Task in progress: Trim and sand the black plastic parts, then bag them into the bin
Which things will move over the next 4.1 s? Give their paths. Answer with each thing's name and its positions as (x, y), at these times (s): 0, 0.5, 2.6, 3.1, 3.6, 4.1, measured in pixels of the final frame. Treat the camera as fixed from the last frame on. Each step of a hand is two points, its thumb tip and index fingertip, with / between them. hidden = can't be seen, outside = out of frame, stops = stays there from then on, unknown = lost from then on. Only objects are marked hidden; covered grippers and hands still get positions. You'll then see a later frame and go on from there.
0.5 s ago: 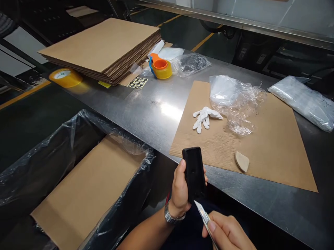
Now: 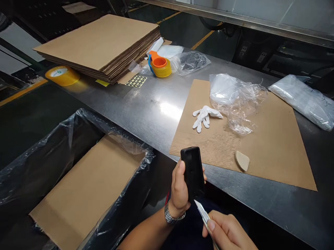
black plastic shell: (193, 174) (191, 174) (174, 176) (175, 178) (181, 173) (187, 175)
cream-handled trimming knife: hidden (206, 222) hidden hidden (206, 213) (212, 209)
left hand: (183, 160)/(200, 166) (181, 162)/(196, 165) (158, 176)/(177, 164) (160, 179)/(178, 168) (166, 166)/(186, 162) (176, 162)/(196, 168)

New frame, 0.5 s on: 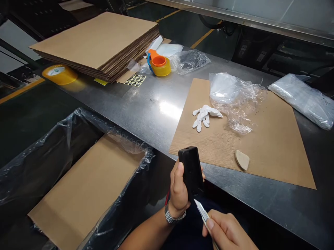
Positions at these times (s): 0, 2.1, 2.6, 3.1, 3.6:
black plastic shell: (191, 174) (175, 175) (175, 177) (181, 172) (187, 174)
cream-handled trimming knife: (207, 222) hidden hidden (206, 212) (213, 208)
left hand: (181, 161)/(196, 164) (158, 175)/(177, 164) (160, 179)/(178, 167) (166, 166)/(186, 162) (176, 161)/(196, 167)

